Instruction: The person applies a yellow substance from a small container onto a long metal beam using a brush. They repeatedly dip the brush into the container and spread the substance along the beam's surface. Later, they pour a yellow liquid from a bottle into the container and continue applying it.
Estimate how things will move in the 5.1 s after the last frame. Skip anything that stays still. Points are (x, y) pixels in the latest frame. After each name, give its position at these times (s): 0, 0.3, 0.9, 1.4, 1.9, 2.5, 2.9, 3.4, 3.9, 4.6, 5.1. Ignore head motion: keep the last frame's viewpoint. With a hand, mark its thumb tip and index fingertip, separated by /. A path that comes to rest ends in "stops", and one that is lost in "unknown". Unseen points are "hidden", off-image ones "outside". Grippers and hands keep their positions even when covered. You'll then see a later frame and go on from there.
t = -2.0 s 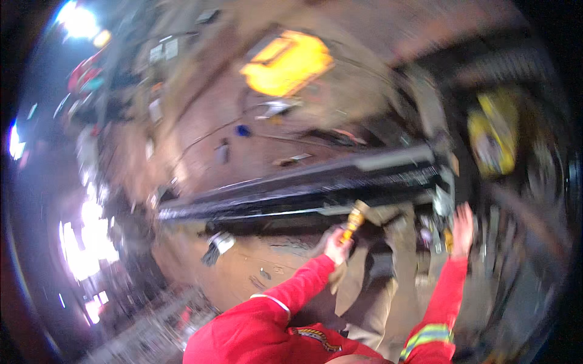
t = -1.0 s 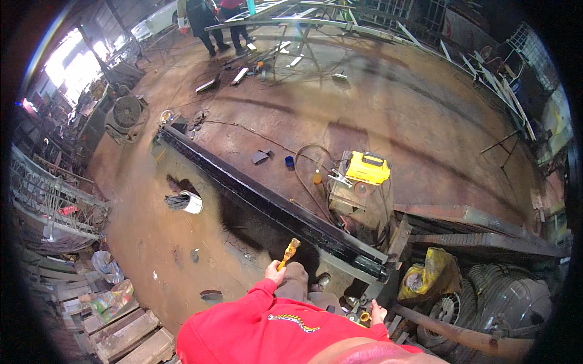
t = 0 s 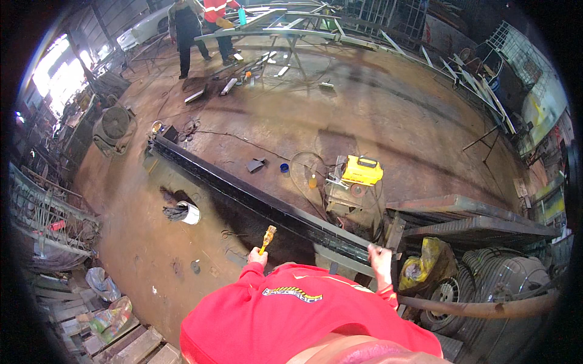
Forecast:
yellow-handled paintbrush: (266, 241) (262, 241) (256, 248) (257, 249) (258, 250) (258, 252) (258, 248) (256, 255) (262, 248) (240, 261) (246, 252)
left hand: (264, 253)/(260, 252) (259, 253)/(255, 252) (258, 257)/(253, 255) (260, 250)/(256, 250) (256, 261)/(251, 260) (256, 265)/(252, 263) (257, 260)/(253, 258) (253, 266)/(248, 264) (256, 258)/(251, 254) (236, 271)/(231, 268) (242, 263)/(238, 261)
right hand: (370, 247)/(371, 256) (448, 257)/(471, 241) (486, 261)/(517, 261) (527, 200)/(547, 196) (518, 233)/(537, 231) (493, 260)/(508, 260) (493, 252)/(505, 253) (372, 266)/(370, 274) (342, 314)/(344, 318) (339, 298)/(340, 300) (331, 291)/(336, 294)

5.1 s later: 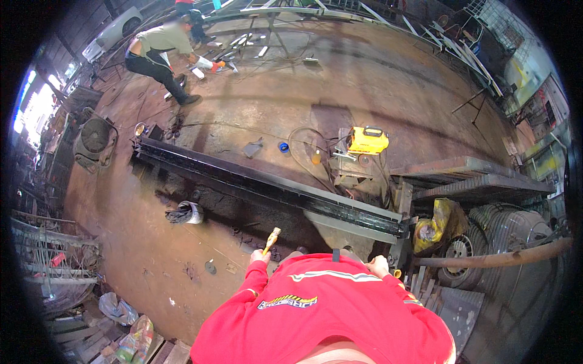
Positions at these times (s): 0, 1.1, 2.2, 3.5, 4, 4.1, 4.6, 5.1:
yellow-handled paintbrush: (271, 241) (264, 255) (262, 249) (269, 236) (311, 243) (313, 256) (316, 269) (319, 276)
left hand: (269, 254)/(263, 253) (265, 265)/(261, 267) (260, 260)/(256, 261) (265, 246)/(258, 245) (306, 252)/(298, 252) (309, 263)/(300, 263) (317, 276)/(314, 278) (321, 282)/(317, 285)
right hand: (366, 264)/(370, 266) (216, 346)/(209, 337) (227, 340)/(224, 332) (365, 300)/(362, 303) (370, 297)/(369, 300) (371, 296)/(370, 299) (380, 278)/(388, 284) (383, 276)/(389, 283)

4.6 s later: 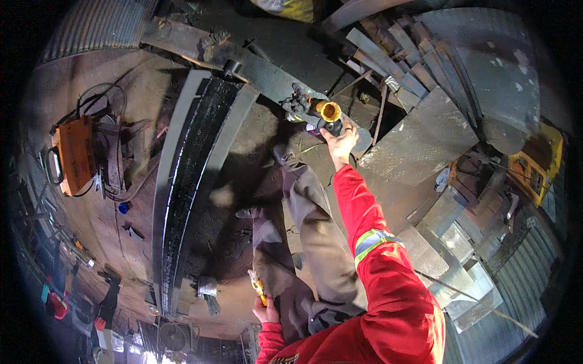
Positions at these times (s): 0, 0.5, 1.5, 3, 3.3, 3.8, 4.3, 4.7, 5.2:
yellow-handled paintbrush: (259, 288) (270, 285) (267, 273) (174, 312) (172, 304) (180, 257) (176, 260) (168, 270) (166, 256)
small dark container of yellow paste: (331, 116) (332, 112) (351, 161) (179, 279) (178, 278) (180, 236) (182, 225) (158, 194) (154, 183)
left hand: (269, 294)/(270, 300) (278, 291)/(280, 298) (276, 284)/(273, 284) (179, 321)/(174, 318) (181, 311)/(173, 310) (184, 263)/(180, 262) (182, 267)/(180, 266) (176, 280)/(176, 277) (170, 262)/(169, 262)
right hand: (323, 131)/(344, 119) (324, 118)/(343, 110) (342, 166)/(364, 144) (202, 264)/(170, 258) (202, 262)/(169, 260) (195, 226)/(169, 227) (195, 224)/(175, 220) (173, 213)/(162, 186) (168, 207)/(159, 180)

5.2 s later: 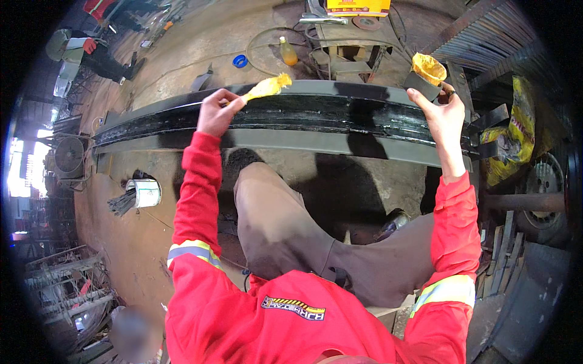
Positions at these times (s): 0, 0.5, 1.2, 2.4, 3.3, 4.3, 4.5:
yellow-handled paintbrush: (254, 93) (253, 91) (261, 88) (213, 97) (293, 83) (326, 93) (325, 91)
small dark container of yellow paste: (424, 77) (416, 78) (412, 77) (417, 81) (420, 79) (441, 72) (444, 73)
left hand: (243, 100)/(238, 99) (247, 94)/(238, 88) (255, 86)/(249, 79) (209, 98)/(204, 91) (286, 85)/(278, 77) (320, 88)/(324, 80) (314, 86)/(312, 76)
right hand: (412, 90)/(435, 84) (403, 94)/(426, 84) (401, 93)/(424, 83) (405, 98)/(429, 86) (405, 93)/(432, 83) (428, 83)/(451, 79) (430, 86)/(453, 83)

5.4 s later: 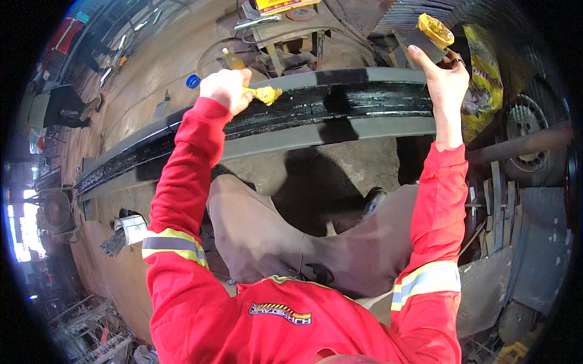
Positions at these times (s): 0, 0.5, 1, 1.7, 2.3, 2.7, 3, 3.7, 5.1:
yellow-handled paintbrush: (255, 93) (248, 99) (334, 107) (335, 95) (390, 86) (410, 82) (383, 90) (410, 102) (402, 106)
small dark container of yellow paste: (430, 38) (453, 49) (501, 124) (488, 206) (453, 188) (451, 180) (471, 185) (467, 194) (485, 159)
left hand: (252, 93)/(244, 85) (244, 101)/(234, 95) (320, 114)/(315, 109) (323, 105)/(328, 99) (383, 91)/(389, 90) (402, 85)/(405, 82) (361, 88)/(369, 78) (396, 100)/(402, 100) (398, 118)/(389, 120)
right hand: (412, 48)/(432, 50) (436, 55)/(456, 62) (486, 118)/(496, 129) (478, 200)/(487, 208) (442, 190)/(457, 197) (439, 182)/(456, 186) (458, 184)/(473, 186) (455, 201)/(470, 193) (476, 177)/(489, 156)

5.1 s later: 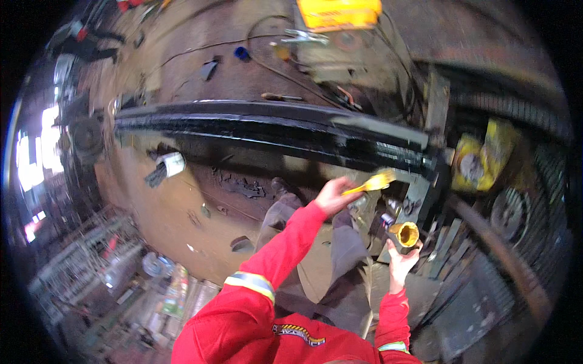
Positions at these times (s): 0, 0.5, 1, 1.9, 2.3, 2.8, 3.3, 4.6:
yellow-handled paintbrush: (367, 186) (211, 217) (205, 238) (199, 238) (112, 158) (128, 23) outside outside
small dark container of yellow paste: (404, 237) (270, 176) (113, 111) (125, 45) outside outside (114, 65) (247, 86)
left hand: (358, 194)/(354, 191) (215, 229)/(216, 229) (214, 249)/(215, 249) (203, 240)/(207, 245) (115, 160)/(115, 163) (121, 32)/(122, 32) outside outside
right hand: (389, 243)/(410, 236) (255, 194)/(280, 172) (117, 139)/(122, 105) (122, 62)/(131, 39) (132, 7)/outside outside (114, 56)/(116, 71) (248, 79)/(248, 89)

